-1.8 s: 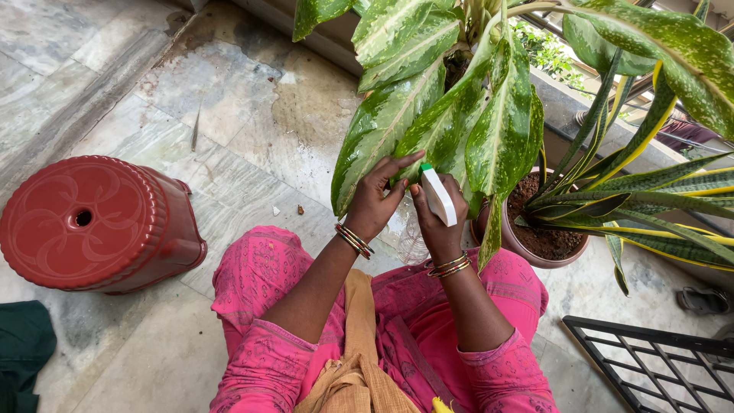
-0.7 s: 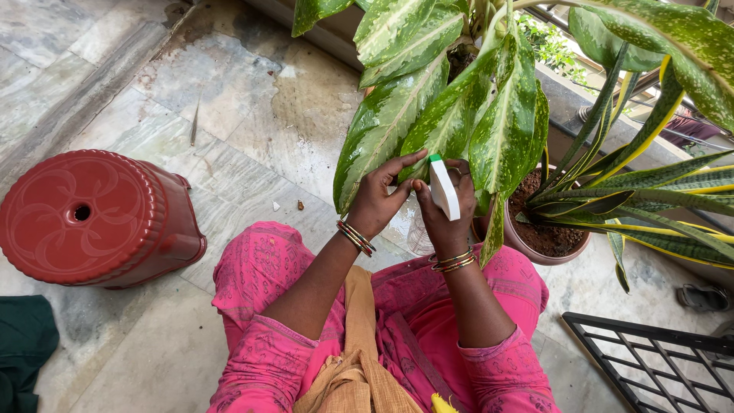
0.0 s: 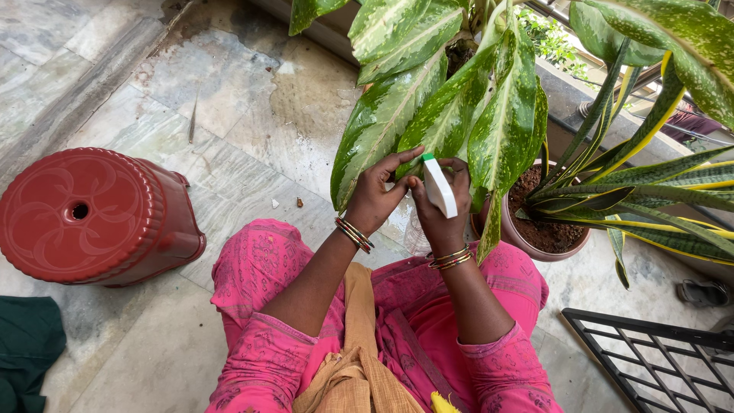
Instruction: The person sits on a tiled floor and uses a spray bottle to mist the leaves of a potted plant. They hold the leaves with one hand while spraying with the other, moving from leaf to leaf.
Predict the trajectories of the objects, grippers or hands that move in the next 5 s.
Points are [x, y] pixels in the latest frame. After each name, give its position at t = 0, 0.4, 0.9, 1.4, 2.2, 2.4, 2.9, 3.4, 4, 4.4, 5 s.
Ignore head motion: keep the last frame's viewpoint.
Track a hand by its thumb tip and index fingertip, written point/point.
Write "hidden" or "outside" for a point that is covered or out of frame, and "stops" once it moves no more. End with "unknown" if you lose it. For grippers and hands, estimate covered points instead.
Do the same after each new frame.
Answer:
clear spray bottle with white and green trigger head: [438, 193] [438, 193] [437, 194] [439, 193] [442, 193] [437, 195] [442, 194] [443, 195] [446, 209] [439, 214] [437, 209]
right hand: [408, 179]/[442, 161] [409, 181]/[443, 159] [408, 181]/[442, 160] [410, 179]/[447, 157] [414, 179]/[450, 157] [412, 181]/[444, 160] [414, 180]/[449, 158] [416, 181]/[451, 159] [421, 194]/[445, 180] [416, 203]/[438, 186] [407, 207]/[438, 181]

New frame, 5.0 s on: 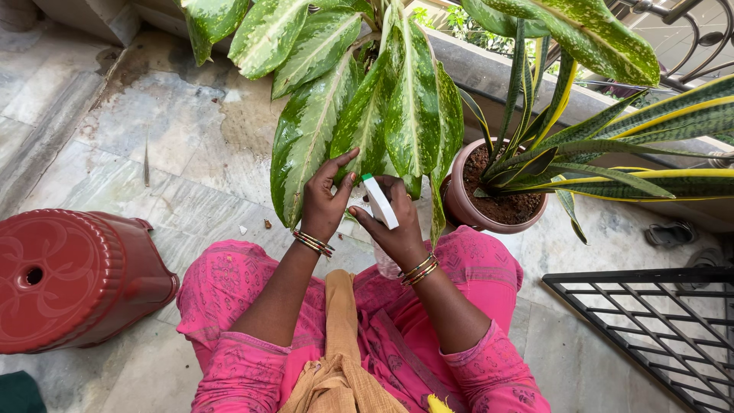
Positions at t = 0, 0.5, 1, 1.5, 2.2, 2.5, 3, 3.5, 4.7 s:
clear spray bottle with white and green trigger head: [381, 208] [397, 147] [392, 144] [399, 153] [399, 170] [401, 185] [388, 169] [432, 236] [399, 290]
left hand: [353, 176]/[356, 150] [349, 158]/[352, 128] [341, 164]/[341, 128] [340, 168]/[341, 135] [330, 165]/[340, 136] [329, 173]/[339, 155] [349, 139]/[349, 111] [351, 137]/[357, 111] [344, 176]/[324, 143]
right hand: [352, 212]/[377, 182] [367, 146]/[389, 117] [368, 137]/[394, 117] [375, 142]/[398, 125] [377, 167]/[382, 152] [378, 168]/[386, 149] [371, 162]/[380, 149] [413, 222]/[427, 205] [407, 244]/[414, 228]

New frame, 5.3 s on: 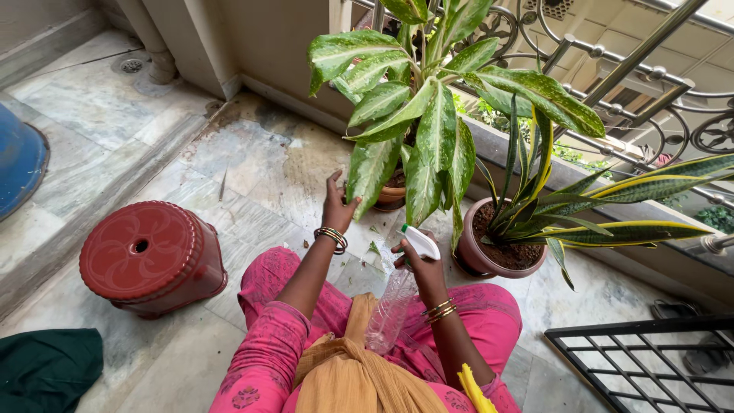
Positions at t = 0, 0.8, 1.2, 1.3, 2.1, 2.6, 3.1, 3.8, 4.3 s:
clear spray bottle with white and green trigger head: [400, 285] [387, 190] [389, 225] [391, 218] [395, 216] [395, 213] [398, 187] [398, 217] [397, 219]
left hand: [361, 198]/[339, 168] [362, 205]/[363, 188] [364, 207]/[365, 189] stops
right hand: [403, 242]/[408, 235] [371, 186]/[382, 178] [374, 189]/[379, 184] [374, 182]/[381, 177] [382, 184]/[392, 180] [380, 180]/[388, 166] [380, 175]/[395, 167] [381, 185]/[396, 177] [383, 185]/[397, 176]

